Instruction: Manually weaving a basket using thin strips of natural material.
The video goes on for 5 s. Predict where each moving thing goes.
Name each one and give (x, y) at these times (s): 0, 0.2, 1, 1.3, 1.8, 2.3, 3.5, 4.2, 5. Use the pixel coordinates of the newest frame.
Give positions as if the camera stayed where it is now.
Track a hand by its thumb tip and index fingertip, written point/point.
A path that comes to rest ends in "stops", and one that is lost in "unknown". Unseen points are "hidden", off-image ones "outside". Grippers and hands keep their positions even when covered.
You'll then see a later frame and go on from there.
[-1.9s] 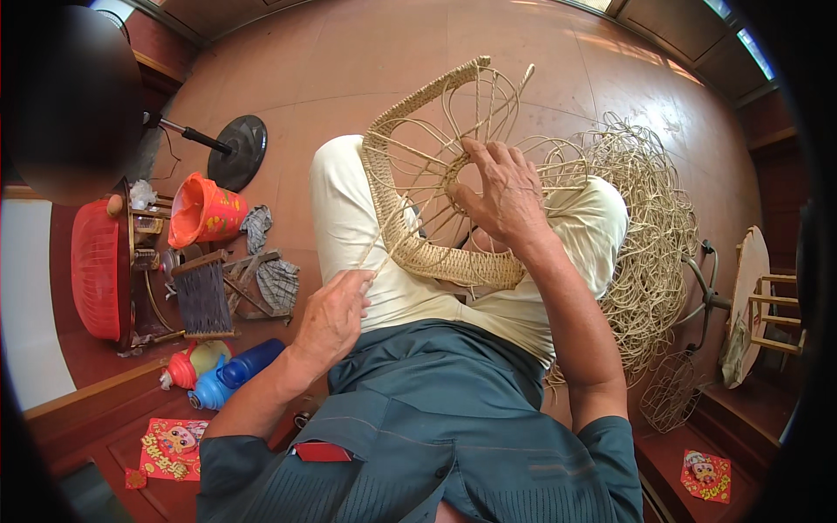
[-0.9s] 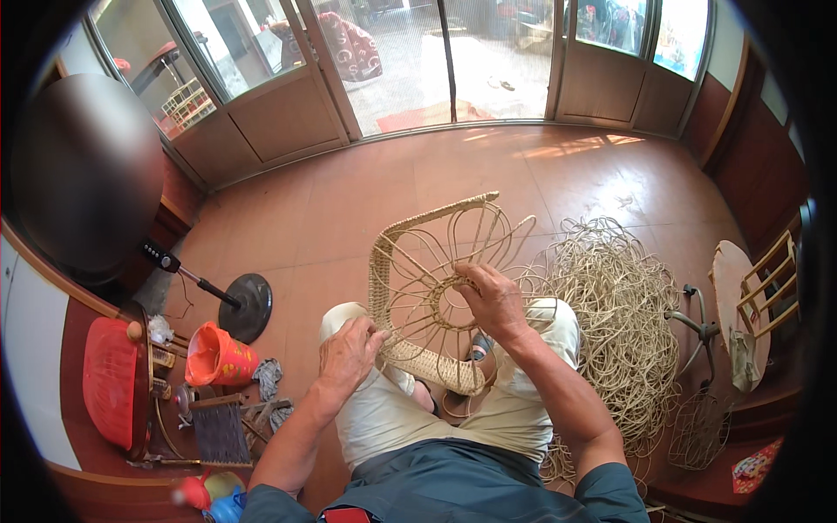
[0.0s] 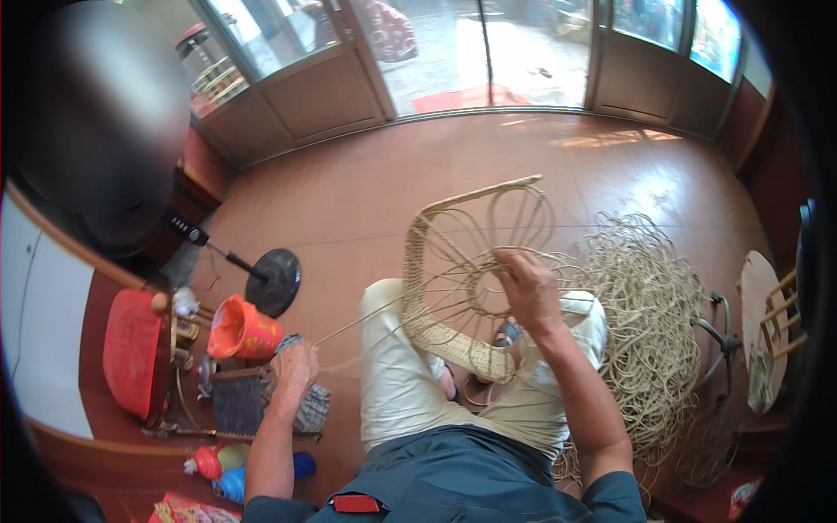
partly woven basket: (481, 281) (487, 282) (486, 282) (482, 278) (486, 279) (487, 280) (482, 254) (486, 260) (464, 278)
long thin weaving strand: (360, 320) (366, 332) (401, 285) (307, 395) (386, 338) (467, 326) (451, 289) (422, 242) (404, 245)
left hand: (315, 349)/(309, 353) (334, 358)/(323, 357) (374, 299)/(374, 296) (261, 350)/(265, 354) (332, 329)/(333, 321) (467, 338)/(464, 332) (430, 325)/(429, 324) (381, 243)/(381, 253) (365, 234)/(365, 243)
right hand: (500, 270)/(499, 254) (504, 269)/(502, 252) (504, 267)/(502, 249) (503, 264)/(501, 246) (503, 265)/(500, 247) (504, 269)/(502, 247) (483, 233)/(483, 232) (497, 261)/(508, 236) (473, 285)/(488, 265)

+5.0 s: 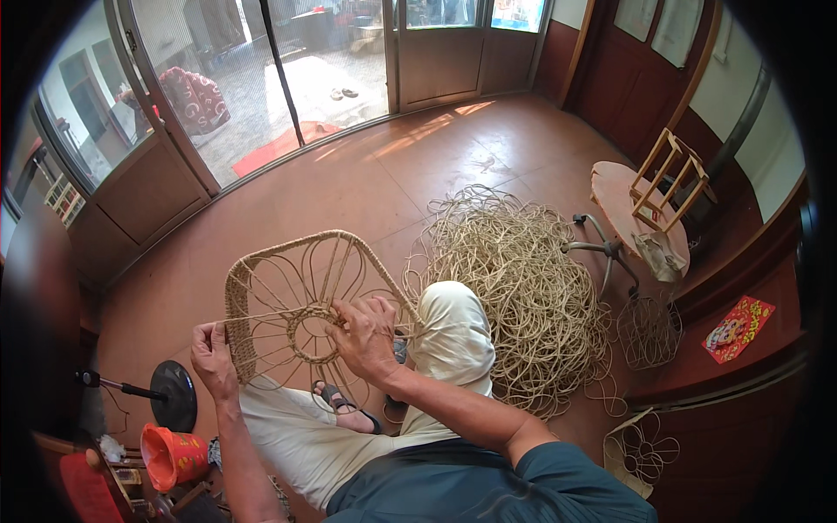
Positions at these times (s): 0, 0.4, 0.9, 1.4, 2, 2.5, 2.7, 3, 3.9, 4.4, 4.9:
partly woven basket: (316, 324) (314, 350) (335, 334) stops
long thin weaving strand: (255, 318) (264, 332) (280, 314) (281, 318) (314, 278) (288, 252) (291, 250) (307, 254) (312, 294) (287, 344) (279, 302)
left hand: (217, 322)/(222, 330) (220, 320)/(223, 327) (244, 304)/(246, 307) (242, 309)/(244, 310) (303, 239)/(294, 238) (322, 305)/(290, 260) (329, 299)/(297, 250) (330, 300)/(298, 261) (308, 318)/(292, 295) (248, 343)/(242, 328) (241, 314)/(241, 300)
right hand: (327, 327)/(332, 303) (338, 370)/(339, 350) (368, 355)/(370, 335) (350, 334)/(336, 318) (351, 342)/(329, 317) (352, 342)/(332, 318) (352, 338)/(339, 321) (350, 337)/(335, 316) (352, 336)/(333, 316) (344, 343)/(316, 329) (344, 343)/(317, 319)

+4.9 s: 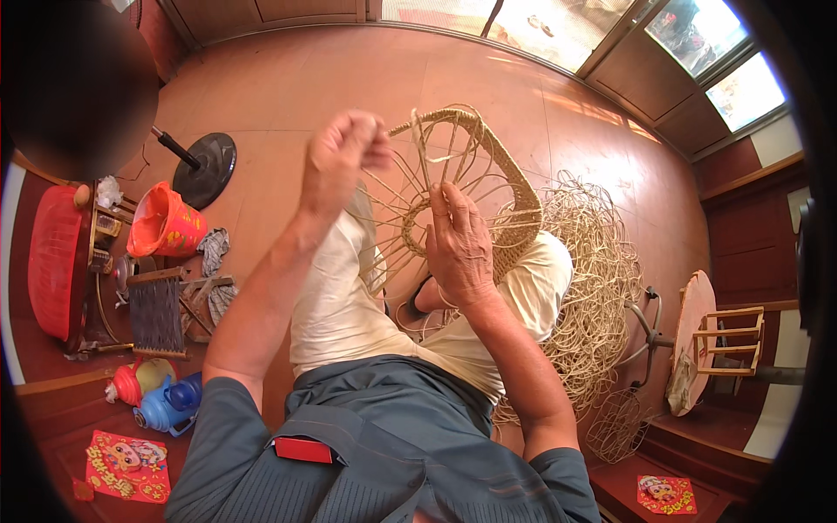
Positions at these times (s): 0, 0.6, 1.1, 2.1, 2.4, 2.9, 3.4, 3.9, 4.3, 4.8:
long thin weaving strand: (418, 144) (436, 160) (380, 220) (353, 144) (349, 142) (342, 138) (375, 172) (355, 238) (349, 243) (327, 234)
left hand: (376, 126)/(380, 113) (421, 163)/(408, 132) (347, 231)/(343, 215) (372, 195)/(379, 180) (369, 182)/(380, 173) (372, 184)/(379, 174) (372, 224)/(388, 211) (358, 294)/(370, 279) (319, 266)/(316, 253) (280, 255)/(278, 251)
right hand: (442, 227)/(439, 187) (439, 224)/(436, 191) (429, 211)/(436, 194) (420, 197)/(438, 198) (421, 197)/(438, 199) (421, 198)/(437, 199) (421, 199)/(438, 198) (413, 218)/(434, 173) (408, 217)/(431, 170) (407, 216)/(427, 172)

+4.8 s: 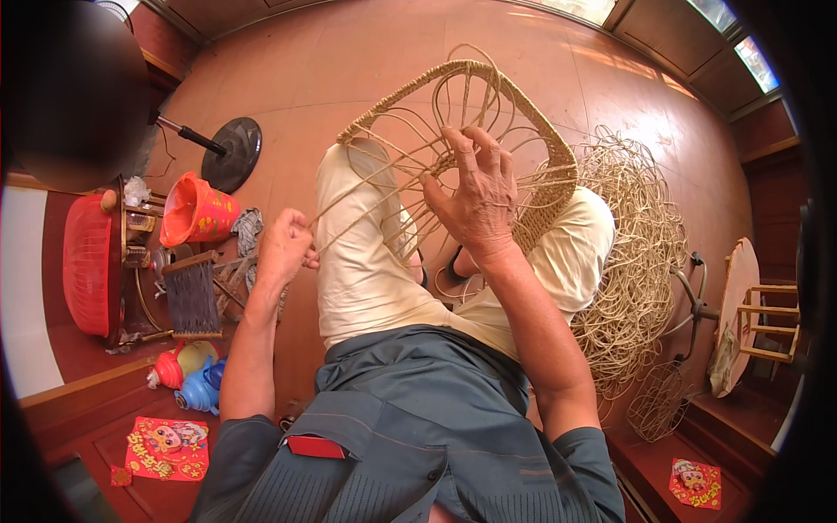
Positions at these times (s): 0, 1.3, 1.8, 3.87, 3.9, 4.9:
partly woven basket: (460, 160) (459, 164) (461, 165) (487, 183) (482, 184) (471, 179)
long thin weaving strand: (356, 203) (393, 194) (425, 222) (469, 103) (468, 104) (466, 95)
left hand: (309, 228)/(308, 224) (369, 219)/(366, 201) (408, 244)/(416, 227) (418, 64)/(427, 55) (435, 59)/(437, 56) (445, 50)/(440, 47)
right hand: (433, 177)/(448, 128) (460, 177)/(455, 139) (457, 177)/(451, 140) (494, 164)/(510, 159) (498, 172)/(514, 164) (474, 192)/(498, 142)

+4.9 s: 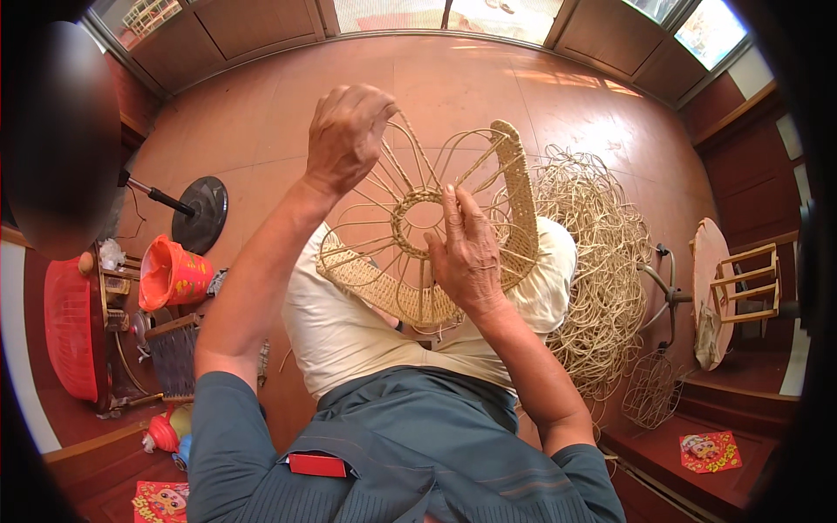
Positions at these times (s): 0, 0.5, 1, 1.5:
long thin weaving strand: (416, 146) (485, 101) (448, 106) (396, 172)
left hand: (393, 106)/(388, 103) (471, 70)/(464, 62) (440, 152)/(434, 145) (376, 165)/(376, 159)
right hand: (433, 236)/(450, 187) (439, 232)/(450, 185) (437, 231)/(446, 185) (438, 211)/(417, 180)

